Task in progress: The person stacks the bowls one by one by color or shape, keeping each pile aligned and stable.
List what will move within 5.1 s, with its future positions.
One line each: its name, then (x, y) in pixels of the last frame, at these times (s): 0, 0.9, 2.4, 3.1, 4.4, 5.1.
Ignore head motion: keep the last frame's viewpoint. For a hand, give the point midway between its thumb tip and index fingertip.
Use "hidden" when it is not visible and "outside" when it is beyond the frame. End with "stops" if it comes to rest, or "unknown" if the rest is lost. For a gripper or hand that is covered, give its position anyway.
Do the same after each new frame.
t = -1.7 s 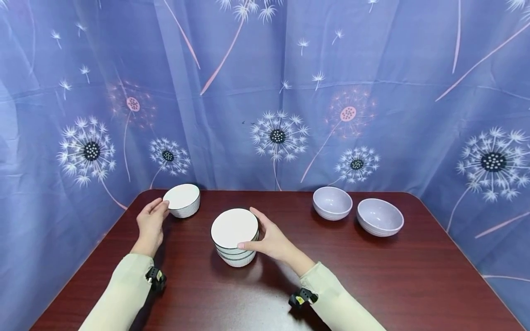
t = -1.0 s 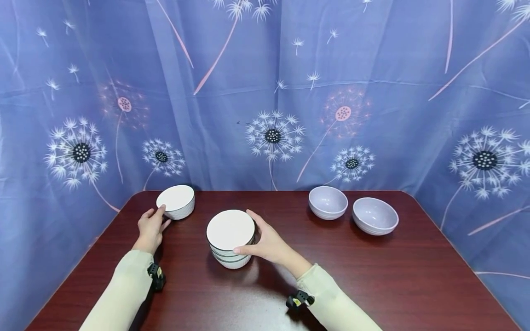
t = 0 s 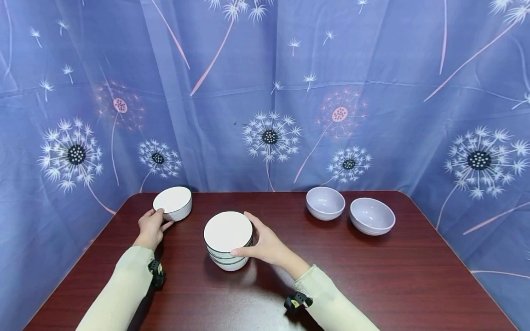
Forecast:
white bowl with dark rim: (173, 203) (176, 204) (194, 195) (195, 190) (219, 205) (222, 215)
left hand: (161, 209) (161, 210) (177, 197) (178, 191) (200, 200) (204, 208)

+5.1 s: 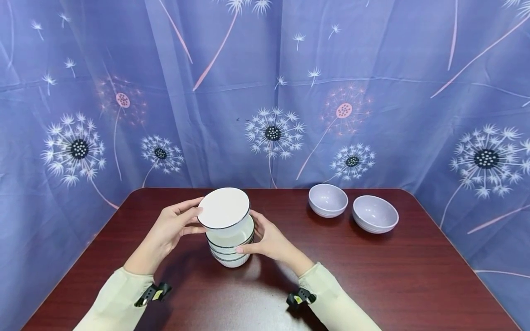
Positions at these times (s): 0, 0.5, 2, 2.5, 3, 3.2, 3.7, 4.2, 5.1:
white bowl with dark rim: (224, 211) (226, 218) (228, 225) stops
left hand: (206, 204) (208, 209) (211, 216) (211, 218) (211, 218) (211, 218) (212, 215) (217, 207) (248, 194)
right hand: (244, 228) (246, 228) (246, 228) (245, 228) (247, 228) (247, 227) (248, 226) (252, 222) (283, 206)

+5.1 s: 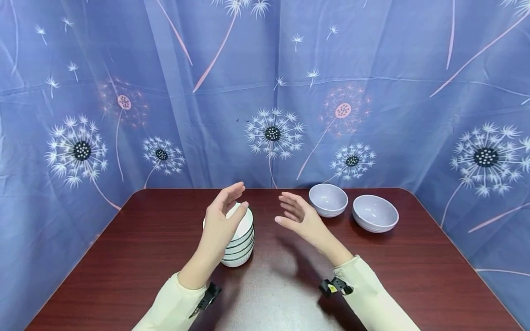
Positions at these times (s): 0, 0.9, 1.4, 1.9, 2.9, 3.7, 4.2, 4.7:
left hand: (248, 193) (299, 185) (311, 186) (312, 186) (313, 197) (317, 202) stops
right hand: (283, 206) (341, 203) (372, 204) (390, 202) (397, 209) (393, 214) stops

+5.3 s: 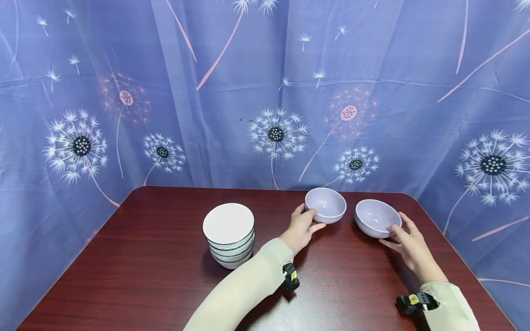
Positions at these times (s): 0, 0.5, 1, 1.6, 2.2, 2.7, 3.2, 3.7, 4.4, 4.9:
lavender bowl: (325, 205) (326, 209) (325, 214) (321, 222) (312, 230) (306, 237) (303, 242) (300, 246) stops
left hand: (314, 208) (314, 211) (312, 217) (308, 223) (298, 230) (291, 238) (288, 243) (285, 245) stops

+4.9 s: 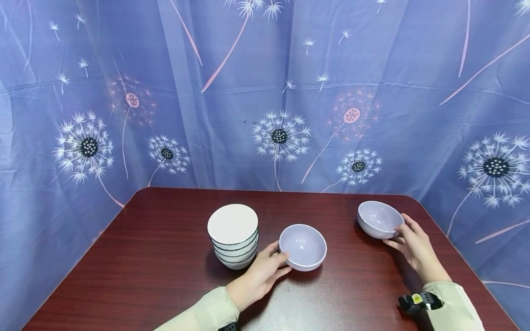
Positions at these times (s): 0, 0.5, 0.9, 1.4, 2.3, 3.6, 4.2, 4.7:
lavender bowl: (380, 220) (374, 219) (370, 215) (364, 212) (344, 212) (323, 219) (315, 223) (307, 228)
right hand: (402, 220) (397, 219) (393, 215) (385, 211) (365, 210) (344, 214) (336, 216) (329, 218)

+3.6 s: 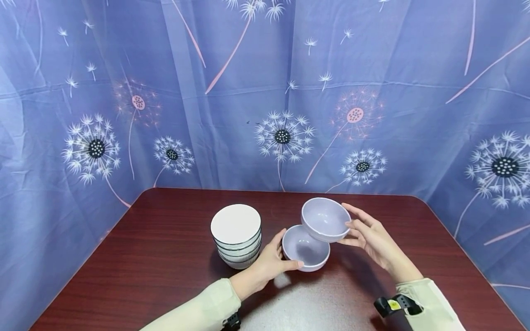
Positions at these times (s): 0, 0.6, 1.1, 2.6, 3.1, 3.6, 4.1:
lavender bowl: (326, 220) (318, 223) (309, 229) (304, 237) (307, 239) stops
right hand: (347, 214) (338, 216) (332, 219) (327, 227) (328, 230) stops

